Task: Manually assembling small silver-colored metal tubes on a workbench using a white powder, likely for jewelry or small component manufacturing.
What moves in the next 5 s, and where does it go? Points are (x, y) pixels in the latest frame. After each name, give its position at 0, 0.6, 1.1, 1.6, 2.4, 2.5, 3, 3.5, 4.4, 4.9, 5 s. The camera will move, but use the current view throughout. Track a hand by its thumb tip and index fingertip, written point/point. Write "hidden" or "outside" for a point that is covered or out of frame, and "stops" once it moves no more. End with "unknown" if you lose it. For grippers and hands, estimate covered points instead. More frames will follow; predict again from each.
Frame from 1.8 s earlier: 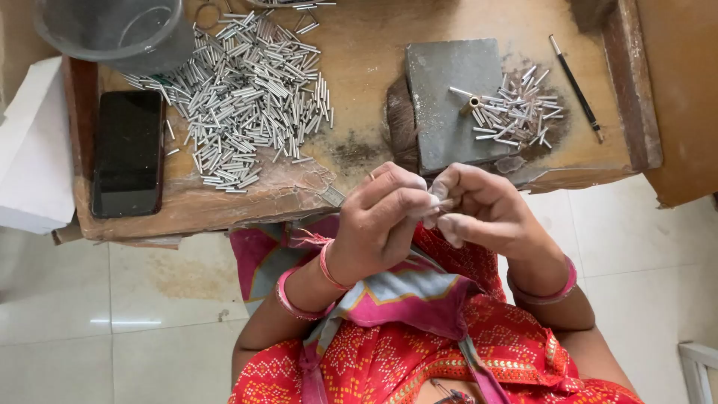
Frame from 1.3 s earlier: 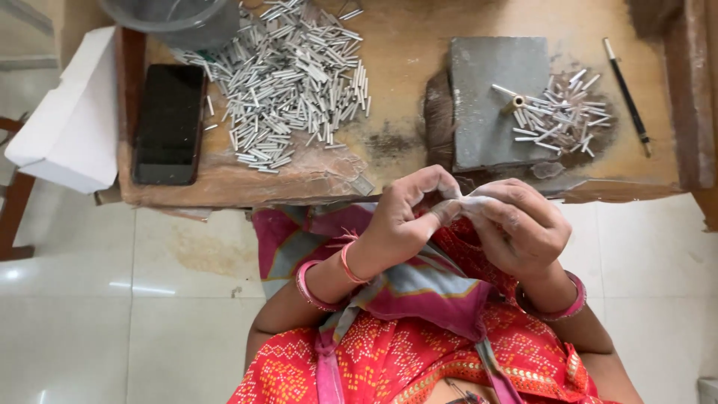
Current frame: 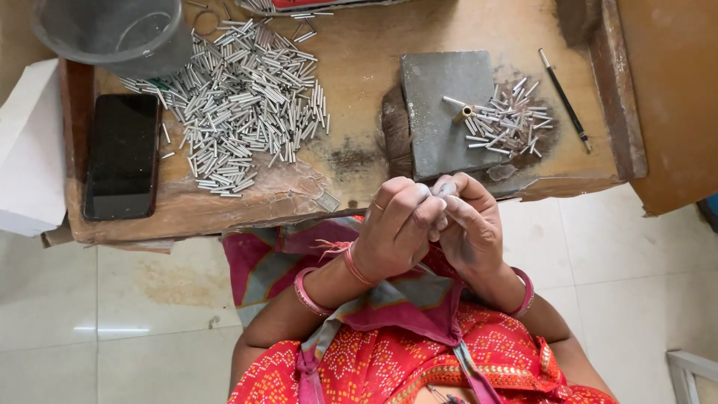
small silver tube: hidden (442, 206) (447, 215) (441, 211) (358, 146) stops
thin brown metal pin: hidden hidden hidden hidden hidden hidden (449, 210) (355, 180) (465, 187) (459, 186) (459, 184)
left hand: (433, 211)/(438, 196) (439, 215)/(438, 215) (440, 223)/(434, 224) (440, 219)/(431, 218) (438, 224)/(457, 208) (435, 229)/(454, 212) (439, 206)/(441, 203) (340, 179)/(340, 179) (418, 151)/(420, 126) (398, 145)/(420, 131) (411, 133)/(429, 117)
right hand: (454, 197)/(448, 195) (467, 218)/(469, 214) (462, 217)/(463, 213) (453, 210)/(455, 202) (461, 212)/(456, 204) (459, 218)/(454, 212) (450, 208)/(462, 203) (442, 187)/(449, 180) (476, 183)/(480, 180) (471, 181)/(475, 177) (469, 182)/(476, 176)

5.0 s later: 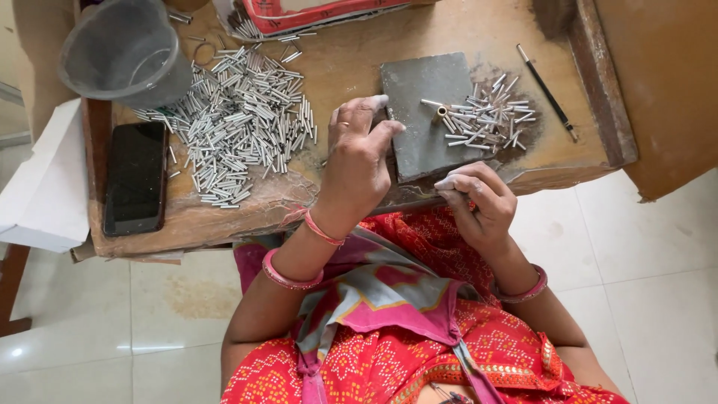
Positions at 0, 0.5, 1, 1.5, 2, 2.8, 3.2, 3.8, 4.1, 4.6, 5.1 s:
short brass tube: (439, 114) (432, 133) (424, 159) (421, 156) (426, 157) (416, 145) stops
small silver tube: (332, 158) (332, 158) (332, 158) (332, 158) (332, 158) (332, 158) (332, 158) (381, 173) (411, 182) (414, 186) (416, 191)
thin brown metal pin: (432, 190) (431, 189) (435, 165) (431, 158) (427, 151) (438, 162) (429, 180) (416, 202) hidden hidden hidden
left hand: (383, 145)/(397, 130) (437, 143)/(431, 130) (428, 169)/(419, 160) (427, 171)/(422, 156) (427, 165)/(422, 152) (430, 171)/(422, 166) (409, 215)/(410, 211) (338, 169)/(346, 153) (406, 183)/(407, 176) (406, 200)/(410, 186) (414, 200)/(411, 198)
right hand: (442, 187)/(445, 181) (440, 186)/(443, 181) (448, 149)/(445, 148) (432, 162)/(430, 143) (445, 158)/(435, 138) (456, 167)/(456, 161) (417, 217)/(430, 208) (425, 201)/(430, 193) (431, 181)/(425, 177) (426, 199)/(418, 186) (444, 204)/(441, 198)

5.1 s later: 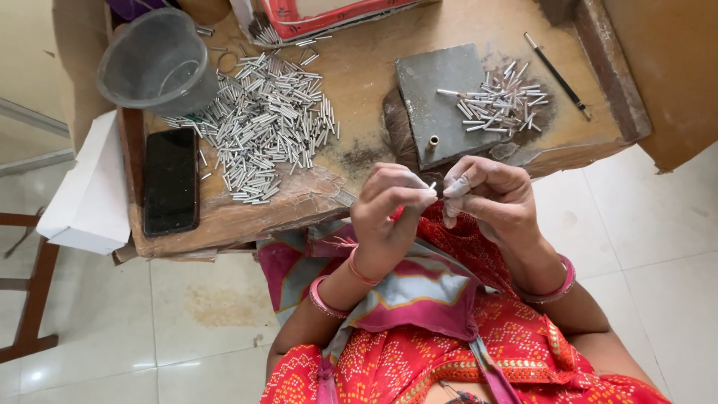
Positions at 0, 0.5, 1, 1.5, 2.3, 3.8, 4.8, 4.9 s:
small silver tube: (432, 186) (443, 200) (444, 202) (440, 199) (438, 200) (408, 196) (401, 178) (419, 185)
left hand: (430, 197)/(427, 194) (438, 207)/(428, 204) (438, 208)/(430, 203) (438, 205)/(431, 205) (438, 206)/(429, 200) (407, 194)/(400, 199) (406, 182)/(396, 187) (422, 191)/(412, 190)
right hand: (460, 200)/(457, 194) (464, 203)/(460, 199) (461, 203)/(460, 198) (454, 198)/(453, 194) (457, 202)/(452, 192) (414, 194)/(419, 188) (413, 196)/(414, 182) (422, 183)/(425, 178)

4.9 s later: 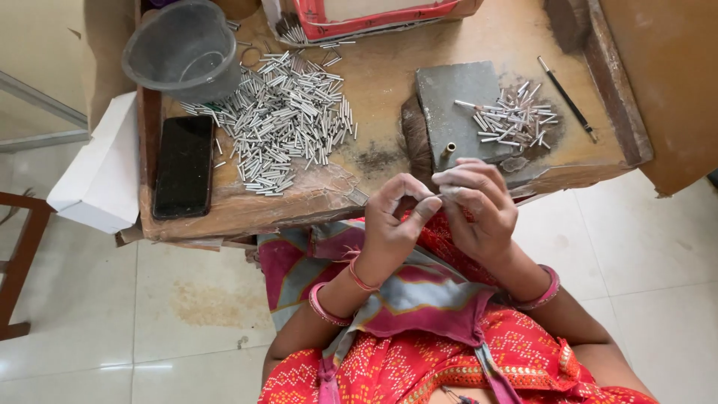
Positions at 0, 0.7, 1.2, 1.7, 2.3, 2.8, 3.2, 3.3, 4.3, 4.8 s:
left hand: (436, 202)/(426, 201) (440, 194)/(423, 147) (406, 198)/(397, 143) (410, 175)/(412, 154) (434, 209)/(444, 176) (432, 214)/(440, 211) (440, 218)/(438, 215) (443, 219)/(443, 215) (451, 158)/(443, 148) (448, 158)/(444, 146)
right hand: (440, 194)/(444, 188) (448, 140)/(445, 129) (427, 176)/(423, 166) (423, 172)/(423, 164) (454, 200)/(449, 197) (461, 224)/(453, 220) (445, 228)/(459, 210) (455, 227)/(465, 219) (474, 142)/(470, 140) (451, 156)/(452, 126)

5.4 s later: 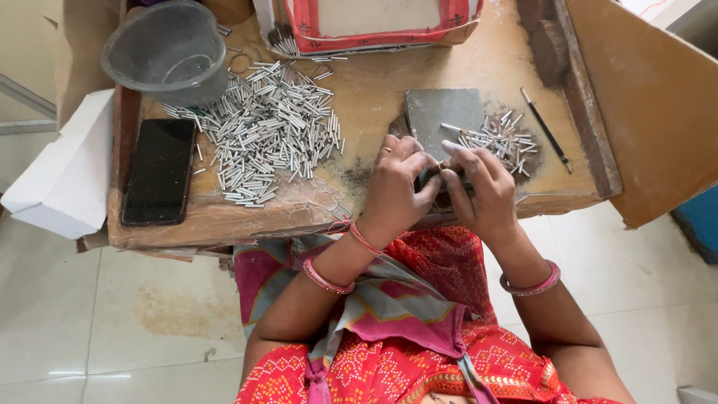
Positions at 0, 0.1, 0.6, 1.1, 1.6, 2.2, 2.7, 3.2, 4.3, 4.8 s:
small silver tube: hidden hidden hidden hidden hidden hidden (443, 208) hidden (447, 224) (445, 221)
left hand: (437, 178)/(433, 169) (437, 177)/(434, 167) (447, 190)/(441, 187) (432, 212)/(426, 208) (360, 172)/(373, 162) (380, 188)/(394, 175) (434, 213)/(442, 204) (440, 235)/(448, 223) (443, 229)/(432, 224) (440, 226)/(432, 222)
right hand: (447, 168)/(449, 145) (441, 166)/(447, 155) (463, 185)/(462, 181) (442, 225)/(450, 201) (434, 220)/(437, 212) (435, 215)/(439, 207) (456, 211)/(447, 209) (458, 241)/(454, 229) (464, 228)/(464, 223) (457, 223)/(459, 217)

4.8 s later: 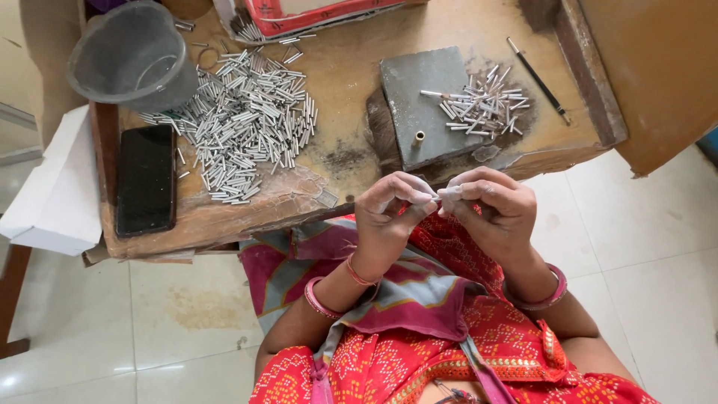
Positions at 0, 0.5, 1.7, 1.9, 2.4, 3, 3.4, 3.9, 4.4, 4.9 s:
left hand: (431, 204)/(421, 202) (431, 207)/(421, 201) (433, 205)/(428, 206) (434, 205)/(427, 205) (434, 208)/(424, 208) (428, 204)/(422, 208) (429, 207)/(425, 214) (437, 211)/(432, 211) (438, 205)/(439, 194) (434, 215)/(432, 207)
right hand: (448, 200)/(449, 193) (448, 202)/(445, 190) (439, 205)/(446, 195) (442, 210)/(452, 206) (442, 212)/(447, 203) (448, 209)/(454, 200) (445, 213)/(454, 206) (445, 212)/(448, 204) (444, 206)/(462, 184) (446, 208)/(450, 202)

